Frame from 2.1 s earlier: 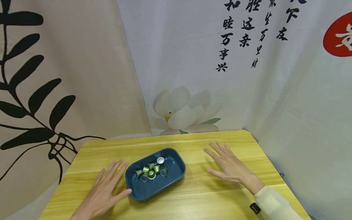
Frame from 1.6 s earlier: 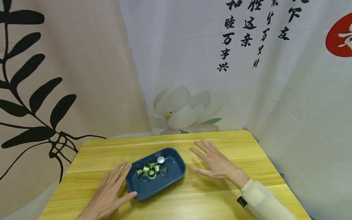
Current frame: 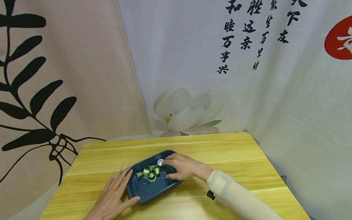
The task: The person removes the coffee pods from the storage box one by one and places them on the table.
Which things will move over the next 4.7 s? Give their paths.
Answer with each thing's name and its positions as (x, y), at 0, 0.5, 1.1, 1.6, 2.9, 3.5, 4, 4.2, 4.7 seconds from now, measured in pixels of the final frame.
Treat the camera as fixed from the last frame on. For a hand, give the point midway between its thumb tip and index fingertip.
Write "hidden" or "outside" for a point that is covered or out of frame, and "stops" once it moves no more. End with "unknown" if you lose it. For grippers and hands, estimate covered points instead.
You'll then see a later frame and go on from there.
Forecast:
green coffee pod: (163, 174) (163, 174) (164, 174) (164, 174) (167, 169) (174, 166) (183, 163) (187, 161) (194, 160)
right hand: (160, 170) (161, 174) (160, 175) (160, 175) (163, 169) (169, 166) (178, 164) (182, 163) (190, 162)

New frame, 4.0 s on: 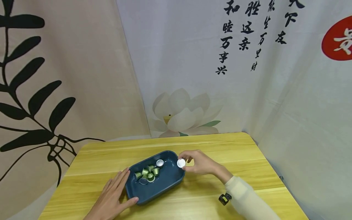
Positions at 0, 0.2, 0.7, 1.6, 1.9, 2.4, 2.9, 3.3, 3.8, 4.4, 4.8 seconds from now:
green coffee pod: (181, 163) (186, 162) (193, 160) (194, 164) stops
right hand: (177, 165) (181, 163) (189, 162) (190, 166) (190, 167) (188, 167) (188, 166) (187, 166) (188, 163) (188, 160) (184, 157)

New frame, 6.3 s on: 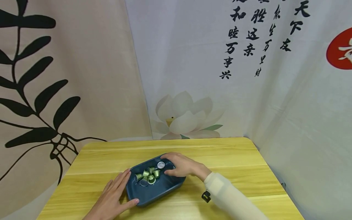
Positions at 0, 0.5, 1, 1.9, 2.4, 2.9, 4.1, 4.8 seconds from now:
green coffee pod: (161, 165) (161, 165) (161, 165) (162, 169) (163, 171) (166, 169) (171, 166) (179, 164)
right hand: (159, 164) (157, 167) (156, 169) (158, 173) (158, 175) (159, 173) (165, 168) (172, 168)

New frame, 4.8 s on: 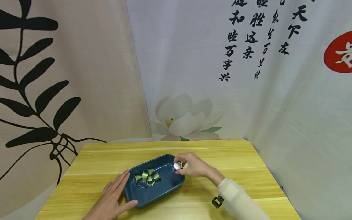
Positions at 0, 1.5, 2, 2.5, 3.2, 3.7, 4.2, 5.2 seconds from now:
green coffee pod: (178, 166) (201, 164) (203, 167) (203, 169) stops
right hand: (171, 169) (195, 167) (197, 170) (197, 172) (197, 172) (196, 171) (196, 171) (195, 165)

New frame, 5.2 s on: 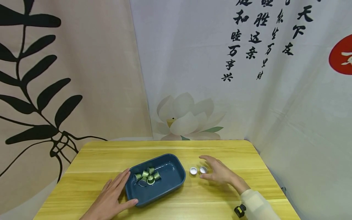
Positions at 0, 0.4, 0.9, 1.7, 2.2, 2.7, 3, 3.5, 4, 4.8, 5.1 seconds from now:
green coffee pod: (157, 177) (157, 177) (157, 177) (157, 177) (157, 177) (157, 177) (157, 177) (156, 177) (157, 178) (165, 170) (169, 169)
right hand: (196, 166) (192, 161) (180, 162) (161, 167) (156, 174) (153, 176) (154, 177) (154, 178) (155, 178) (159, 171) (163, 170)

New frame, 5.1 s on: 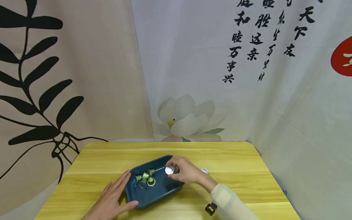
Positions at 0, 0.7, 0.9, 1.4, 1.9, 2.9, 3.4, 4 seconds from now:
green coffee pod: (169, 170) (182, 169) (187, 169) (199, 167) (209, 167) (215, 170) stops
right hand: (164, 172) (176, 171) (182, 171) (193, 169) (203, 169) (209, 171) (207, 172) (207, 173)

